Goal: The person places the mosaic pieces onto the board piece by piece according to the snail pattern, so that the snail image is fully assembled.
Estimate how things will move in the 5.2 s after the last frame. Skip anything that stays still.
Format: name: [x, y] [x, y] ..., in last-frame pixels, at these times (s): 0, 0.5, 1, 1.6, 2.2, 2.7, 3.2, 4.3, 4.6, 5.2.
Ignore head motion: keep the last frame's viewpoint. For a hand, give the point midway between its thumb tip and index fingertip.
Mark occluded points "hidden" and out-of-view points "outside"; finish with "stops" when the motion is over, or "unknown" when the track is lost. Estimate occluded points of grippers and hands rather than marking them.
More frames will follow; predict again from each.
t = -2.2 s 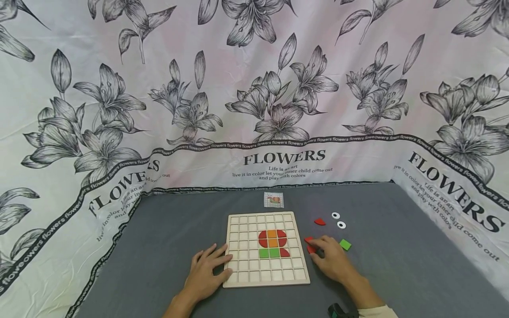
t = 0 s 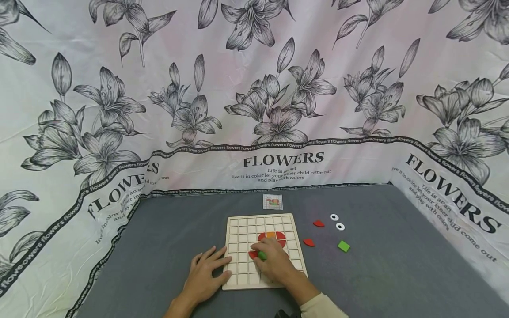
green square tile: [344, 246] [344, 246] [344, 246] [344, 246] [344, 246] [343, 246] [341, 235] [290, 216] [268, 221] [254, 234]
right hand: [256, 252] [259, 244] [288, 225] [333, 224] [341, 236] [345, 245] [343, 234] [293, 217] [272, 222] [256, 233]

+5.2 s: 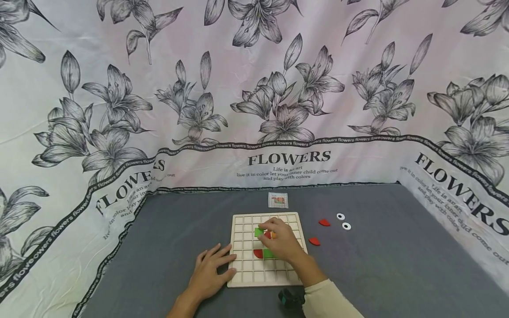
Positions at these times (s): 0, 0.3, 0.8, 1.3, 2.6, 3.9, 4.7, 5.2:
green square tile: [259, 232] [258, 240] [257, 244] stops
right hand: [261, 231] [260, 237] [260, 241] [260, 239] [317, 223] [319, 236] [317, 238] [315, 240]

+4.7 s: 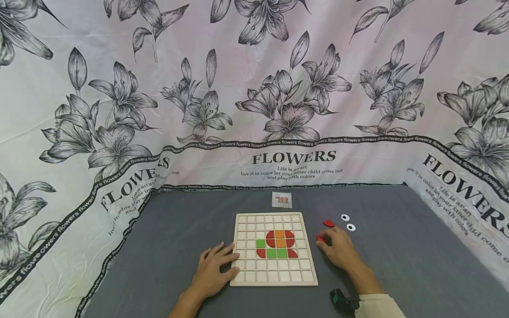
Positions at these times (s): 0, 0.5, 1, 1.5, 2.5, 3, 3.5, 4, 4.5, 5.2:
red quarter-circle tile: [321, 238] [319, 241] [318, 227] [296, 217] [260, 222] [261, 232] stops
right hand: [321, 239] [319, 241] [317, 225] [294, 216] [259, 223] [260, 231] [264, 227] [281, 203] [322, 201] [328, 220]

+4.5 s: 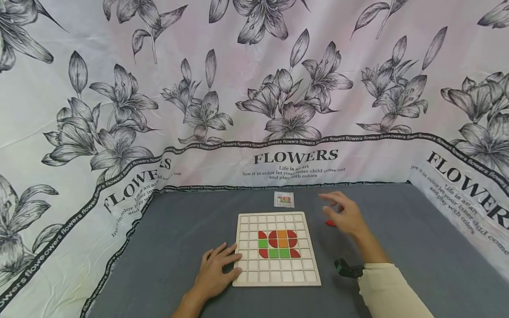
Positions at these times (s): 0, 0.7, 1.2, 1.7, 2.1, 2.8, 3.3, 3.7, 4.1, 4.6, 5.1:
red quarter-circle tile: [330, 223] [331, 222] [332, 224] [332, 224] [329, 227] [324, 212] [302, 203] [268, 213] [257, 219] [253, 231] [253, 235]
right hand: [324, 201] [330, 219] [332, 221] [333, 222] [331, 225] [326, 212] [304, 204] [272, 212] [260, 219] [255, 229] [256, 233]

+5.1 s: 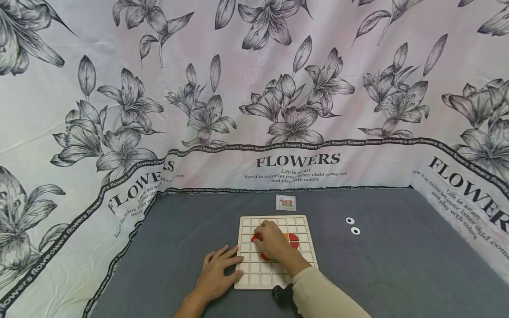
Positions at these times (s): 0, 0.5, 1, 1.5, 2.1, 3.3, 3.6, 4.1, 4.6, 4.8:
round white eye tile: [355, 231] [355, 231] [355, 231] [355, 231] [355, 231] [350, 236] [348, 236] [347, 230] [335, 217] [327, 214]
right hand: [258, 236] [263, 226] [282, 208] [319, 209] [356, 212] [353, 235] [349, 234] [348, 230] [336, 220] [327, 216]

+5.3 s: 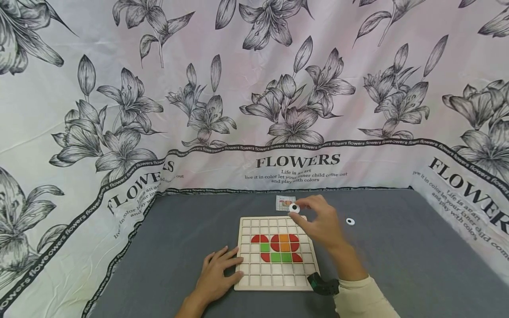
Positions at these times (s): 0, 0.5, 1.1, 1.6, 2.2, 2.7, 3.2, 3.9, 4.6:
round white eye tile: [294, 208] [271, 211] [265, 225] [264, 229] stops
right hand: [296, 210] [272, 211] [267, 225] [266, 228] [268, 227] [270, 213] [292, 204] [340, 205] [355, 216]

